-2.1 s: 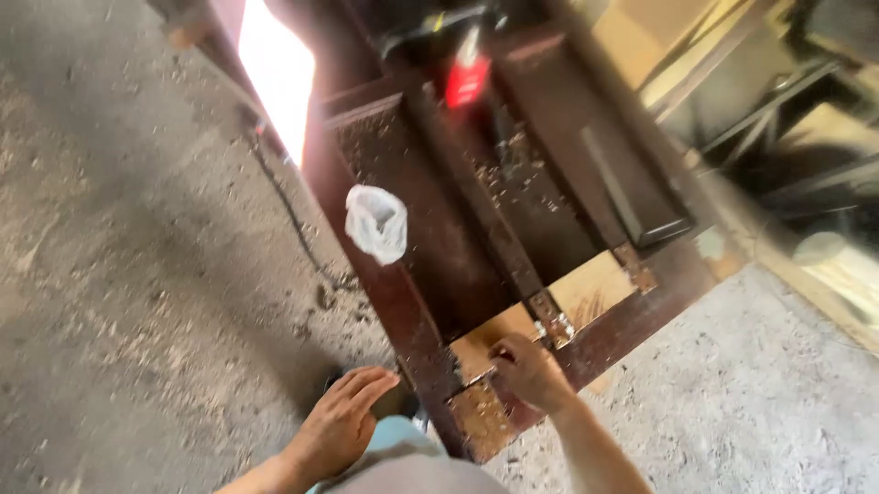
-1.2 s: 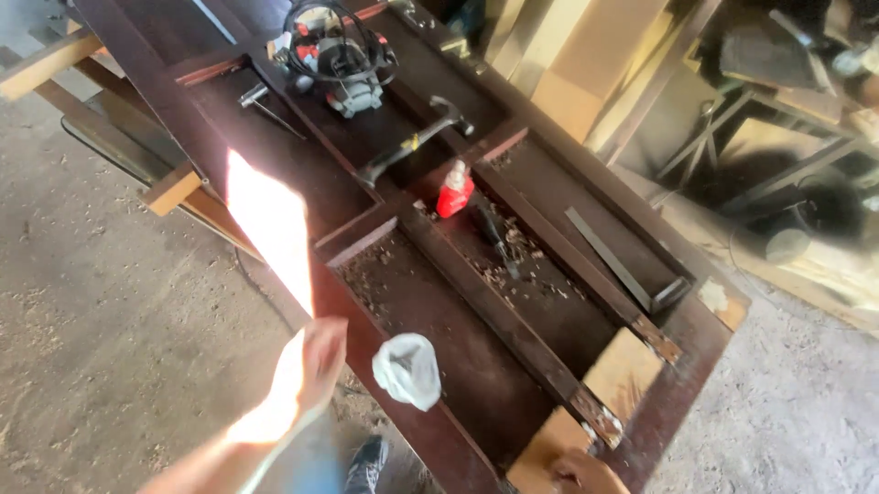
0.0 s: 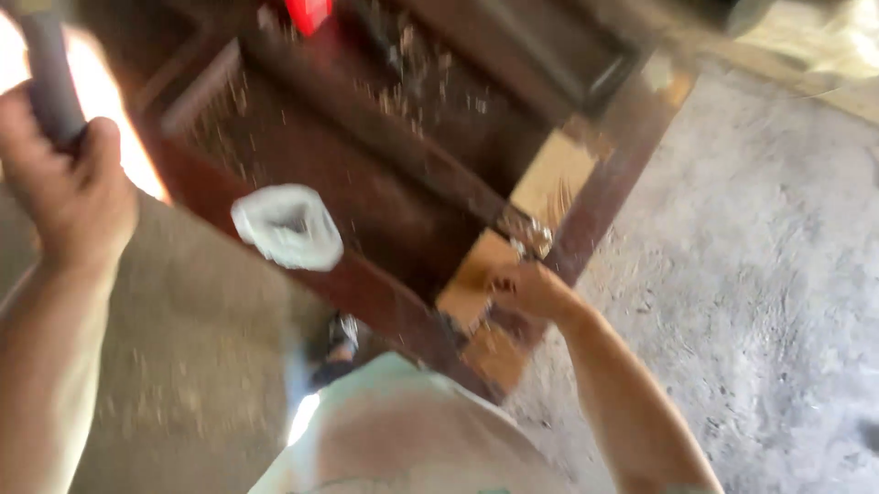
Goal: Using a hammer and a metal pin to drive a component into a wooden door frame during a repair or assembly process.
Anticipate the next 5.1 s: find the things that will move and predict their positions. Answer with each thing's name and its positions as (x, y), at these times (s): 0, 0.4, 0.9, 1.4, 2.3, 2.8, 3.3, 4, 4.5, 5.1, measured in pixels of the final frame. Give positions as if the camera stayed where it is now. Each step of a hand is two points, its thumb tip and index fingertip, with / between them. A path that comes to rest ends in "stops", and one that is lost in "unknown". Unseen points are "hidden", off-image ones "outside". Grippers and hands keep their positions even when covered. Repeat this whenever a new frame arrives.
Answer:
claw hammer with black and yellow handle: (47, 62) (200, 487) outside (426, 464) (427, 429) (429, 403) (435, 396) (438, 394) (434, 397) (440, 419)
left hand: (90, 126)/(63, 95) (250, 482)/outside outside (444, 487)/(415, 453) (440, 453)/(427, 447) (437, 430)/(428, 409) (447, 424)/(431, 400) (446, 422)/(434, 403) (442, 426)/(429, 399) (458, 462)/(430, 406)
right hand: (498, 293)/(490, 287) (493, 303)/(490, 306) (483, 312)/(481, 309) (482, 310)/(477, 308) (481, 313)/(474, 308) (483, 312)/(476, 307) stops

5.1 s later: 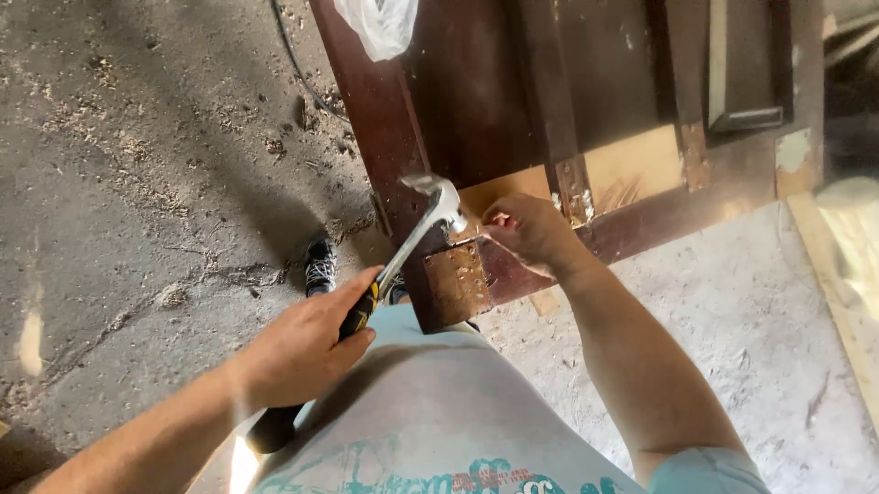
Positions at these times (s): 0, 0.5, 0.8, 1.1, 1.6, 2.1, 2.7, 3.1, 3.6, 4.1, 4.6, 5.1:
claw hammer with black and yellow handle: (380, 285) (404, 294) (404, 298) (377, 308) (330, 302) (285, 302) (299, 325) (373, 348) (364, 336) (354, 331) (360, 336) (368, 329)
thin metal pin: (475, 235) (473, 239) (475, 236) hidden hidden hidden hidden (458, 249) (494, 236) (485, 227) (481, 223) (480, 230)
left hand: (370, 335)/(377, 269) (402, 340)/(401, 278) (405, 343)/(403, 282) (383, 351)/(379, 295) (328, 347)/(332, 286) (264, 354)/(289, 288) (292, 377)/(306, 314) (385, 388)/(368, 328) (375, 375)/(372, 320) (356, 377)/(358, 319) (362, 380)/(361, 320) (368, 376)/(369, 313)
right hand: (484, 230)/(483, 227) (480, 236)/(478, 231) (479, 234)/(477, 228) (484, 250)/(474, 239) (474, 240)/(475, 248) (471, 231)/(466, 226) (472, 241)/(450, 234) (473, 236)/(457, 231) (504, 231)/(497, 222) (490, 225)/(485, 219) (486, 226)/(481, 219) (485, 234)/(482, 225)

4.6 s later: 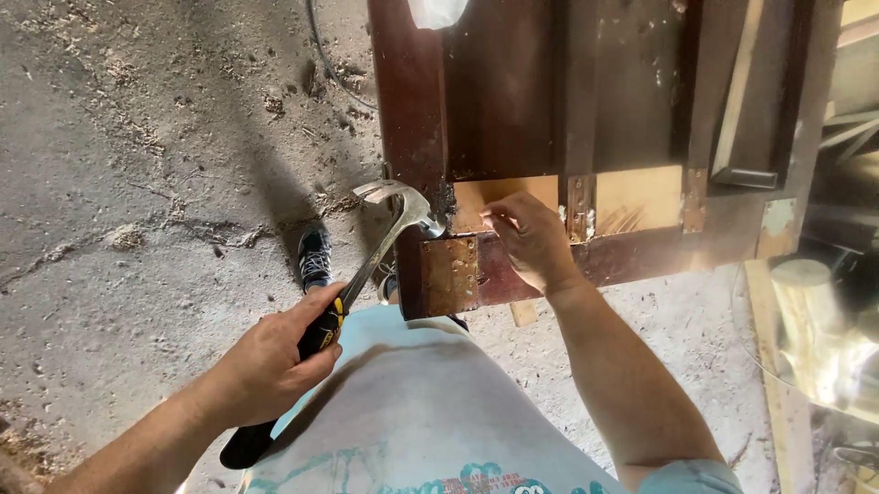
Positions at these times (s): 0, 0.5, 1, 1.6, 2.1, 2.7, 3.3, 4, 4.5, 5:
claw hammer with black and yellow handle: (342, 302) (352, 296) (362, 292) (374, 284) (368, 287) (399, 271) (411, 268) stops
left hand: (336, 349)/(346, 285) (343, 345)/(355, 281) (351, 341)/(368, 276) (362, 331)/(378, 264) (355, 334)/(371, 266) (378, 314)/(399, 253) (390, 314)/(404, 254) stops
right hand: (489, 219)/(485, 211) (487, 226)/(486, 217) (488, 225)/(490, 218) (480, 225)/(490, 211) (479, 224)/(485, 214) (483, 226)/(485, 201) (482, 227)/(503, 174) (482, 226)/(500, 174) stops

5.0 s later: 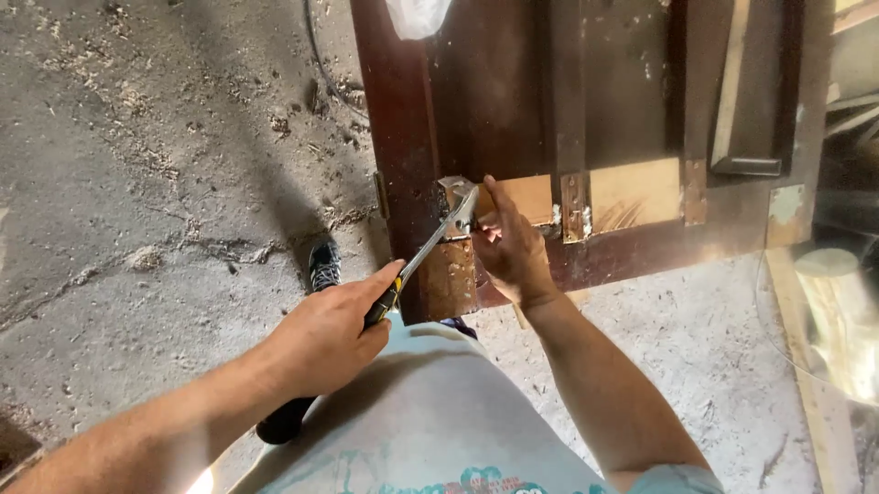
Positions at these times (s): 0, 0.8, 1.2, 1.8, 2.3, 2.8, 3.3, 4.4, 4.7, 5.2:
claw hammer with black and yellow handle: (401, 279) (378, 287) (394, 278) (410, 278) (413, 280) (404, 278) (397, 269) (392, 280) (346, 307) (359, 328)
left hand: (383, 322)/(398, 262) (366, 332)/(377, 267) (382, 327)/(390, 262) (396, 322)/(406, 258) (396, 323)/(407, 262) (396, 324)/(401, 256) (390, 314)/(395, 249) (388, 331)/(390, 258) (330, 408)/(318, 340) (332, 450)/(319, 365)
right hand: (477, 230)/(488, 179) (479, 226)/(474, 212) (497, 200)/(495, 193) (497, 200)/(495, 192) (501, 199)/(497, 192) (502, 199)/(498, 201) (502, 201)/(501, 200) (501, 202)/(498, 202) (510, 205)/(500, 210) (485, 301)/(488, 300)

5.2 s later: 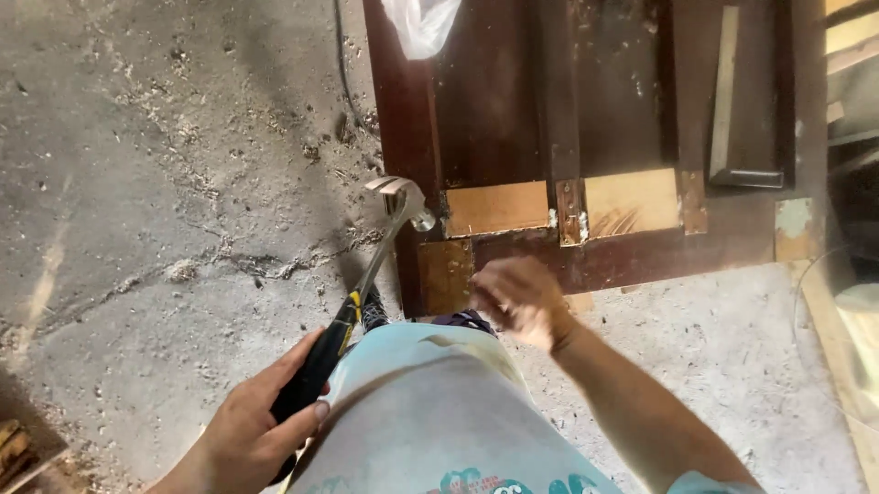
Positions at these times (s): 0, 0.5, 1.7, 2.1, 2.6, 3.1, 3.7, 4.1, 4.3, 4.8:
claw hammer with black and yellow handle: (356, 299) (420, 293) (457, 279) (456, 273) (447, 256) (445, 254) (458, 262) (461, 287) (463, 287) (464, 301)
left hand: (322, 408)/(317, 331) (406, 394)/(392, 326) (465, 388)/(430, 319) (464, 385)/(429, 313) (460, 366)/(419, 292) (461, 363)/(421, 292) (467, 364)/(432, 296) (466, 392)/(433, 331) (467, 394)/(436, 329) (467, 400)/(439, 336)
right hand: (476, 285)/(478, 283) (476, 307)/(457, 299) (487, 296)/(470, 298) stops

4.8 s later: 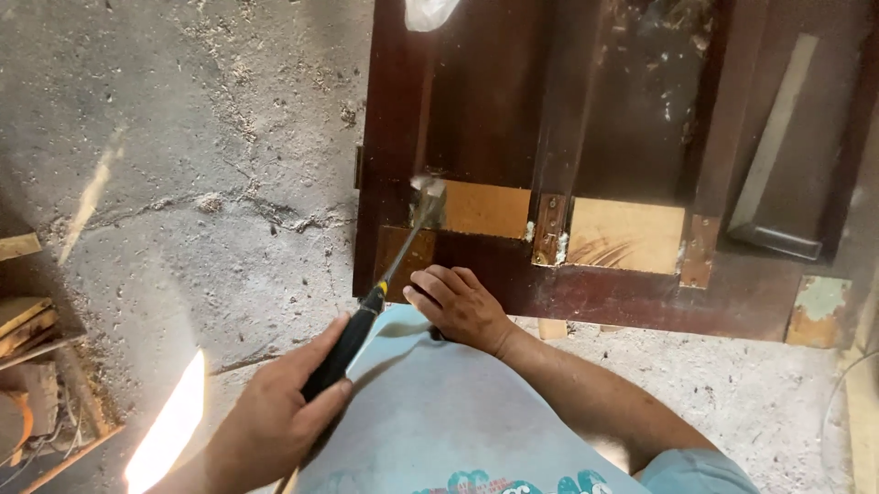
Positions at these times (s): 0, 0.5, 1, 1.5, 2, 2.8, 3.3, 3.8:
claw hammer with black and yellow handle: (380, 288) (372, 289) (368, 290) (355, 286) (363, 276) (361, 288) (367, 285) (370, 291)
left hand: (348, 388)/(345, 318) (339, 388)/(334, 320) (334, 394)/(327, 325) (322, 397)/(314, 322) (329, 387)/(324, 313) (320, 398)/(318, 325) (326, 392)/(325, 317) (328, 394)/(331, 323)

